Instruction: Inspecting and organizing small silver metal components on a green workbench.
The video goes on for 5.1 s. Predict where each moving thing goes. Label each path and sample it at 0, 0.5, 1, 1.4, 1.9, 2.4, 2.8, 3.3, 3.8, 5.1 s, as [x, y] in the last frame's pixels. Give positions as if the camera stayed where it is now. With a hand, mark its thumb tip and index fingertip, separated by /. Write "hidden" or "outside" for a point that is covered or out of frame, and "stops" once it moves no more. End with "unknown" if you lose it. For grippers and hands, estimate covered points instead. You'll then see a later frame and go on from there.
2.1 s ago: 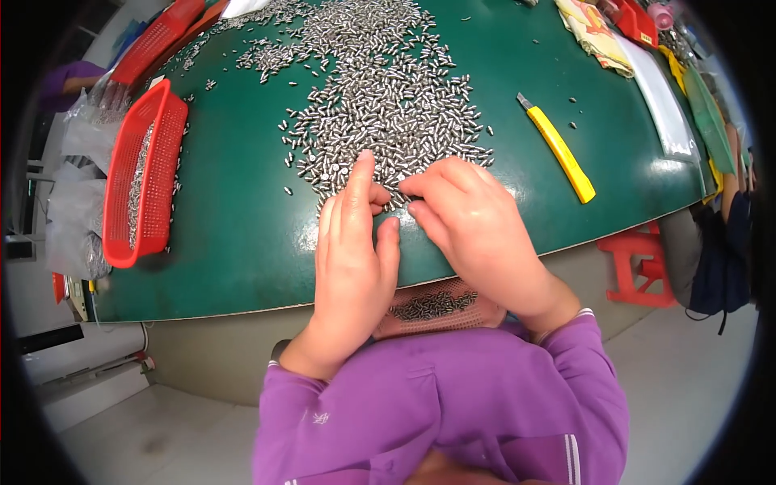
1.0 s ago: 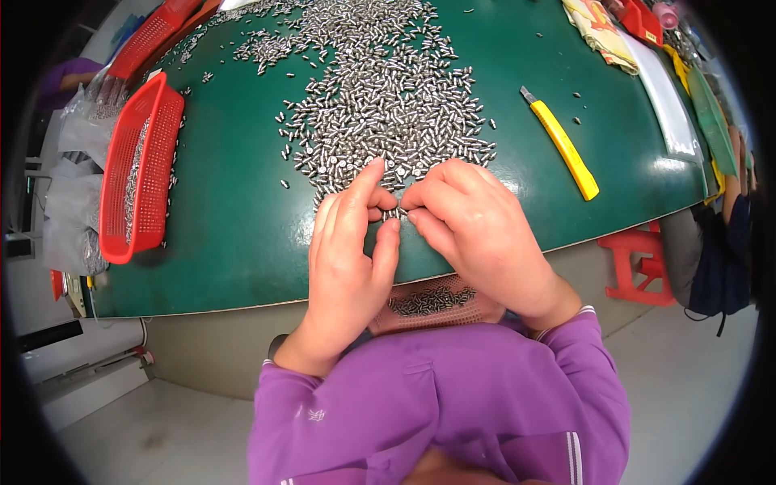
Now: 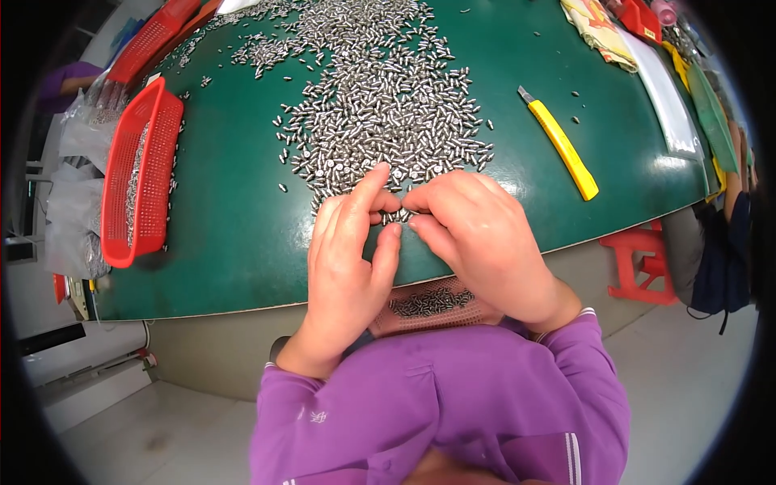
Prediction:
bunch of small silver metal components: [396, 217] [399, 216] [400, 216] [399, 217] [399, 221] [399, 219] [399, 229] [396, 233] [395, 234] [401, 230]
left hand: [389, 226]/[386, 164] [393, 229]/[385, 164] [386, 232]/[369, 158] [385, 231]/[370, 158] [390, 230]/[379, 163] [389, 229]/[376, 165] [391, 235]/[383, 175] [389, 239]/[387, 178] [381, 245]/[382, 176] [348, 237]/[329, 156]
right hand: [423, 223]/[416, 204] [424, 225]/[420, 208] [426, 220]/[423, 204] [427, 221]/[429, 207] [420, 229]/[420, 213] [420, 227]/[419, 212] [414, 234]/[418, 219] [416, 241]/[423, 225] [417, 241]/[425, 224] [401, 249]/[395, 211]

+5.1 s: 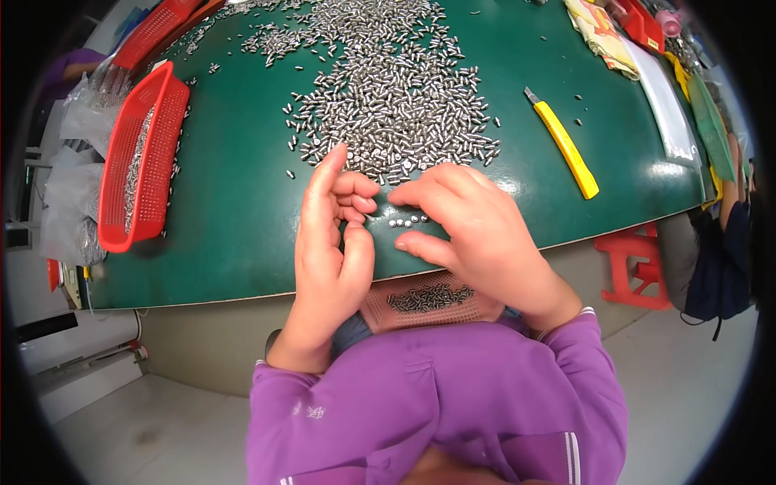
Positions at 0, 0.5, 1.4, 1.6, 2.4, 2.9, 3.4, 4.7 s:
bunch of small silver metal components: hidden hidden [401, 205] [400, 206] [406, 212] [402, 214] [406, 212] [409, 221]
left hand: [353, 227]/[339, 144] [364, 220]/[352, 145] [385, 216]/[375, 140] [385, 215]/[368, 136] [387, 217]/[394, 151] [389, 221]/[386, 151] [385, 222]/[391, 151] [393, 226]/[397, 165]
right hand: [406, 240]/[402, 202] [422, 295]/[418, 274] [421, 208]/[420, 195] [418, 212]/[416, 194] [421, 222]/[432, 207] [427, 224]/[426, 210] [434, 200]/[428, 186] [426, 227]/[429, 215]

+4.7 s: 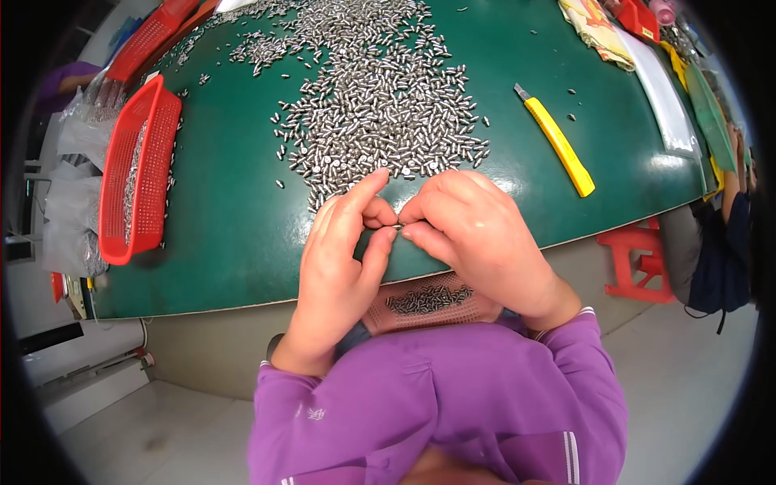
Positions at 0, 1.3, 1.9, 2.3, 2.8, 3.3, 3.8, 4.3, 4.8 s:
left hand: [384, 232]/[383, 171] [384, 237]/[366, 162] [384, 236]/[371, 165] [384, 240]/[369, 163] [375, 242]/[357, 157] [360, 232]/[344, 158] [356, 215]/[323, 152] [380, 224]/[366, 153] [381, 227]/[378, 163]
right hand: [416, 232]/[417, 220] [416, 228]/[410, 210] [412, 231]/[409, 216] [410, 234]/[411, 220] [408, 243]/[407, 218] [412, 272]/[407, 256] [431, 200]/[425, 173] [413, 217]/[405, 196] [411, 222]/[412, 209]

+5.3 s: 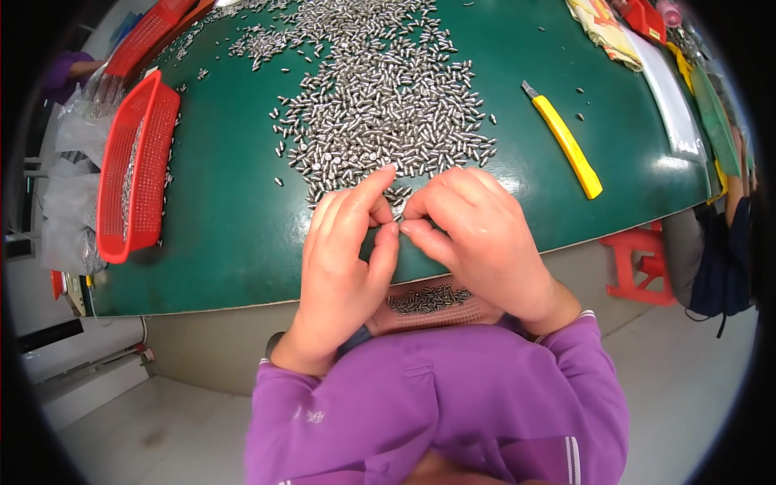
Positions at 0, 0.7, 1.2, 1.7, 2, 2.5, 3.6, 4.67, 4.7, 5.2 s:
bunch of small silver metal components: [399, 219] [398, 221] [397, 223] [398, 224] [402, 219] [404, 229] [396, 230] [395, 233] [395, 233] [418, 290]
left hand: [384, 227]/[390, 167] [377, 223]/[365, 146] [376, 228]/[369, 152] [390, 234]/[376, 154] [391, 228]/[377, 155] [390, 233]/[383, 167] [386, 237]/[367, 150] [384, 240]/[372, 158] [384, 240]/[372, 159] [397, 297]/[414, 214]
right hand: [414, 229]/[421, 216] [416, 231]/[415, 210] [422, 230]/[415, 211] [422, 230]/[417, 212] [421, 223]/[417, 206] [422, 228]/[422, 214] [412, 237]/[412, 222] [411, 240]/[417, 226] [411, 240]/[416, 226] [430, 286]/[431, 267]

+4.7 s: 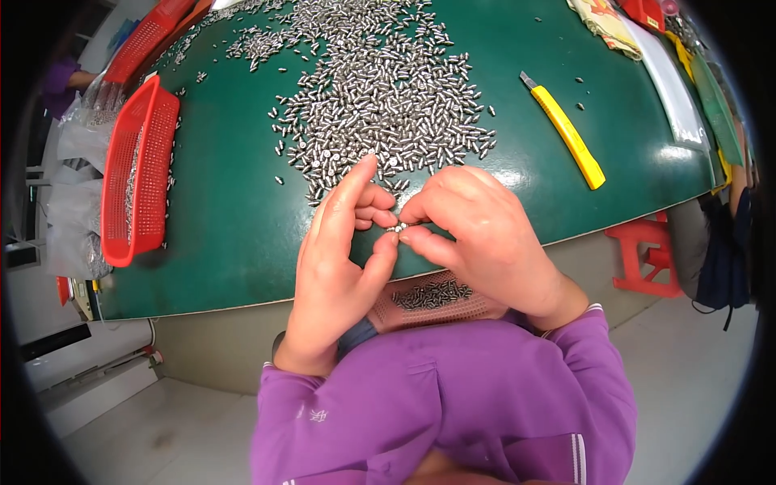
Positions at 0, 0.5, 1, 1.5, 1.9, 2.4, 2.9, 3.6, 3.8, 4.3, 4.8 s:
bunch of small silver metal components: [396, 228] [421, 284] hidden hidden hidden hidden hidden hidden hidden hidden hidden
bunch of small silver metal components: hidden hidden [395, 206] [407, 213] [408, 213] [401, 205] [397, 202] [414, 217] [418, 225] [403, 207] [367, 208]
left hand: [386, 236]/[371, 154] [400, 292]/[415, 208] [387, 216]/[374, 144] [388, 226]/[382, 155] [400, 232]/[384, 154] [391, 215]/[376, 152] [394, 213]/[391, 176] [409, 228]/[406, 217] [411, 232]/[410, 225] [402, 214]/[400, 209] [365, 213]/[362, 202]
right hand: [413, 235]/[418, 220] [433, 280]/[433, 261] [419, 210]/[413, 191] [428, 222]/[432, 209] [428, 219]/[428, 204] [417, 204]/[429, 195] [414, 200]/[423, 192] [424, 223]/[425, 208] [424, 226]/[430, 214] [443, 213]/[450, 202] [638, 243]/[643, 241]

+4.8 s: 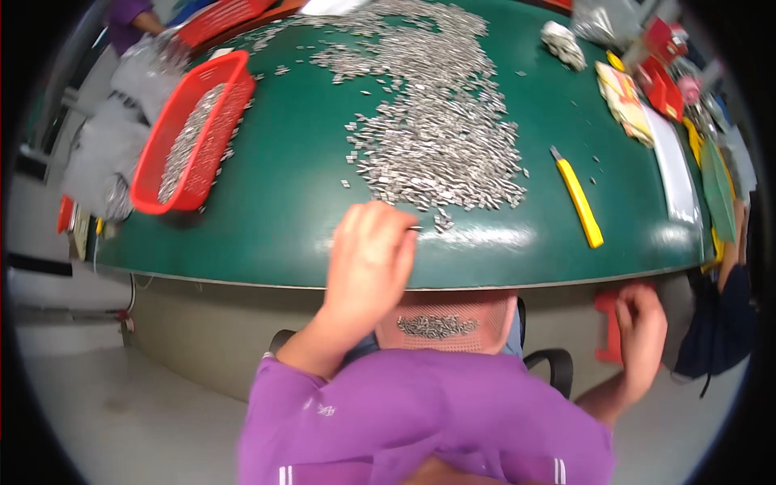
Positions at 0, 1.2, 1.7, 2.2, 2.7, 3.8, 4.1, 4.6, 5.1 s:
bunch of small silver metal components: [416, 228] [451, 227] [444, 230] [448, 236] [448, 237] [449, 246] [446, 246] hidden hidden
left hand: [412, 232]/[414, 222] [434, 234]/[446, 183] [438, 237]/[449, 186] [428, 242]/[450, 197] [430, 239]/[445, 191] [434, 248]/[452, 197] [428, 250]/[450, 195] [415, 235]/[422, 168] [434, 232]/[445, 174]
right hand: [626, 305]/[630, 302] [464, 235]/[474, 225] [462, 236]/[465, 224] [460, 240]/[467, 232] [462, 243]/[466, 230] [458, 253]/[471, 243] [457, 255]/[471, 242] [442, 287]/[445, 268] [461, 233]/[463, 219]

